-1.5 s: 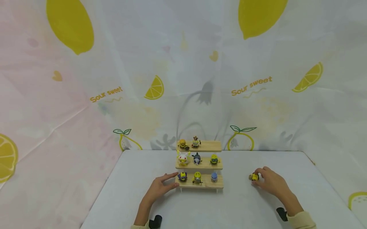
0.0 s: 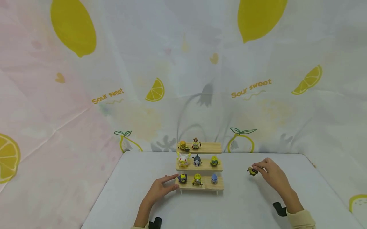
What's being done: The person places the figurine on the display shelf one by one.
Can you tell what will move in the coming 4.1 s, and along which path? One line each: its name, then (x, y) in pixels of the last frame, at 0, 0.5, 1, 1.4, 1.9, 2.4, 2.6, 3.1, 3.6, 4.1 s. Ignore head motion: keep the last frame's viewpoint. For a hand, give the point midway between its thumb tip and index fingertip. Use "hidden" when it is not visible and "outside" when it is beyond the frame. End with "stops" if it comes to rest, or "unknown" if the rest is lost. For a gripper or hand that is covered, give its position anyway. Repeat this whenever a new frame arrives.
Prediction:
yellow and black figurine: (253, 170) (249, 162) (240, 150) (232, 144) (222, 140) (215, 142) (213, 143) stops
right hand: (251, 169) (248, 158) (239, 147) (230, 140) (220, 137) (212, 138) (210, 140) (209, 142) (210, 141) (216, 140)

